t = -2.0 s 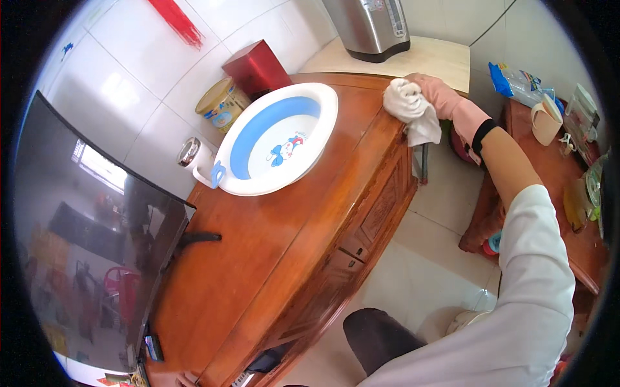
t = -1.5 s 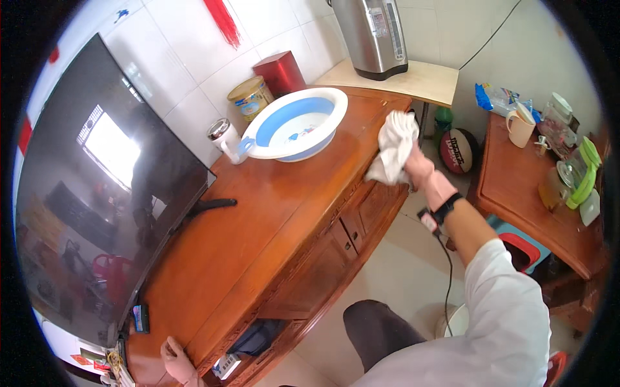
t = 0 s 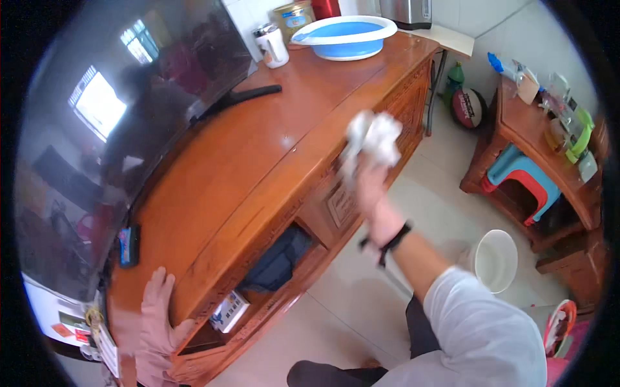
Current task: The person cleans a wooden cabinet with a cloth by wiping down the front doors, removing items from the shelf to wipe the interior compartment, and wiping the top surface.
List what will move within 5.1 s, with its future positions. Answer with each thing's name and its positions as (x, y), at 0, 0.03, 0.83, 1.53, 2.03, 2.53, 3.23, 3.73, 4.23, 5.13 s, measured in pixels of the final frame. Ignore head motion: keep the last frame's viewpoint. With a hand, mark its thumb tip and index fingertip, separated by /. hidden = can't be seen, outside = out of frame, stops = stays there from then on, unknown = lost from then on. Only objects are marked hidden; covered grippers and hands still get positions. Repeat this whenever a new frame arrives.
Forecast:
white cleaning cloth: (372, 141) (351, 165) (402, 96) (355, 158) (328, 185) (301, 207) (320, 215) (303, 240) (285, 259) (243, 293)
left hand: (196, 327)/(166, 279) (196, 328)/(167, 280) (185, 324)/(160, 277) (191, 323)/(161, 278) (188, 319)/(166, 272) (187, 317)/(165, 270) (198, 314)/(164, 272) stops
right hand: (363, 152)/(371, 144) (355, 163)/(360, 154) (388, 101)/(398, 98) (352, 149)/(377, 139) (311, 190)/(345, 173) (288, 223)/(319, 191) (306, 228)/(307, 206) (313, 222)/(305, 202) (286, 264)/(291, 228) (249, 301)/(245, 276)

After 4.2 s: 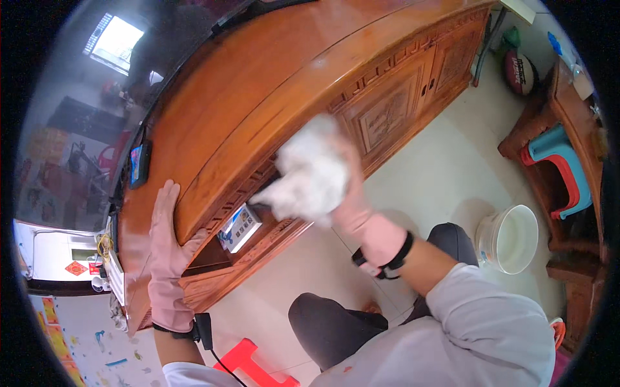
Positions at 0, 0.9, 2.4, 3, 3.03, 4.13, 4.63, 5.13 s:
white cleaning cloth: (310, 174) (258, 210) (272, 199) (220, 254) (229, 244) (371, 167) (379, 103) (399, 108)
left hand: (202, 230)/(177, 184) (206, 226)/(179, 181) (191, 220)/(178, 186) (193, 217)/(179, 183) (194, 217)/(180, 183) (190, 220)/(173, 182) (263, 173)/(245, 110) (278, 141)/(284, 71)
right hand: (310, 180)/(322, 140) (263, 219)/(262, 190) (276, 212)/(283, 178) (239, 257)/(225, 239) (250, 246)/(237, 224) (378, 156)/(380, 144) (370, 115)/(398, 97) (392, 111)/(405, 98)

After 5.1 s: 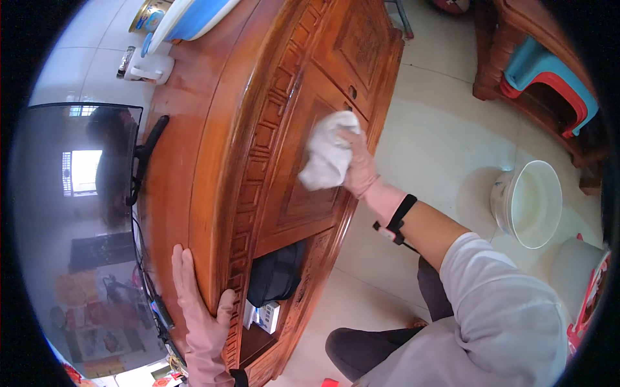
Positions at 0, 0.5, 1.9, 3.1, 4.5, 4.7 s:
white cleaning cloth: (328, 151) (352, 123) (359, 110) (402, 180) (407, 146) (383, 118)
right hand: (324, 160)/(329, 134) (351, 137)/(362, 113) (363, 126)/(358, 101) (390, 163)/(394, 162) (409, 118)/(395, 121) (375, 119)/(368, 112)

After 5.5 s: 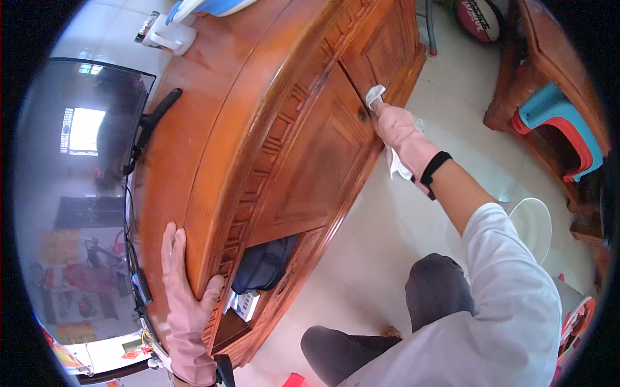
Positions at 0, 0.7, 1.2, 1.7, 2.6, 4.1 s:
white cleaning cloth: (391, 145) (390, 136) (385, 145) (387, 158) (391, 143) (377, 141)
right hand: (370, 108)/(372, 110) (380, 125)/(377, 116) (370, 132)/(372, 132) (372, 129)/(365, 126) (376, 132)/(374, 137) (359, 112)/(358, 107)

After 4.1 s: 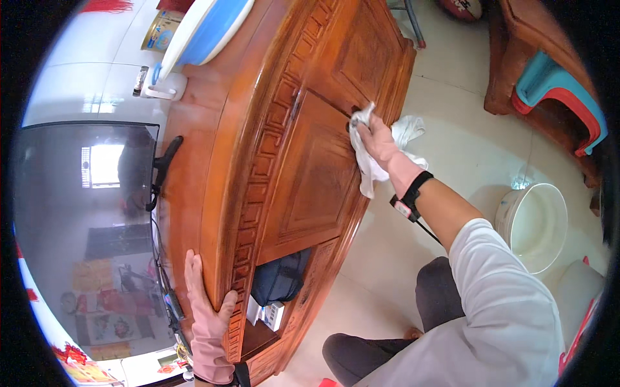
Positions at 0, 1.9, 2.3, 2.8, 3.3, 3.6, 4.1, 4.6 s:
white cleaning cloth: (373, 150) (380, 186) (380, 189) (372, 209) (376, 205) (383, 190) (345, 211) (302, 209)
right hand: (350, 125)/(349, 119) (354, 194)/(354, 185) (351, 191)/(351, 187) (342, 220)/(353, 204) (351, 212)/(359, 200) (353, 198)/(360, 193) (315, 242)/(311, 236) (292, 198)/(302, 192)

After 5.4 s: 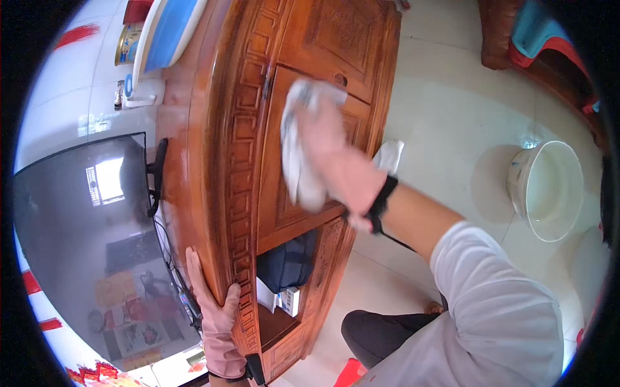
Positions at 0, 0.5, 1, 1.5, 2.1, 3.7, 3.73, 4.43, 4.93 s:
white cleaning cloth: (302, 143) (305, 127) (336, 115) (375, 187) (384, 192) (277, 364) (284, 361) (273, 346) (278, 357)
left hand: (235, 288)/(195, 252) (235, 288)/(194, 255) (234, 288)/(193, 253) (240, 281)/(200, 243) (240, 284)/(200, 248) (383, 337)/(379, 293) (367, 345)/(363, 303) (259, 353)/(261, 352) (269, 346)/(264, 349)
right hand: (292, 119)/(307, 110) (299, 104)/(314, 104) (329, 96)/(341, 87) (365, 171)/(371, 166) (360, 198)/(367, 188) outside/(189, 371) outside/(200, 367) (212, 282)/(198, 273) (206, 295)/(196, 287)

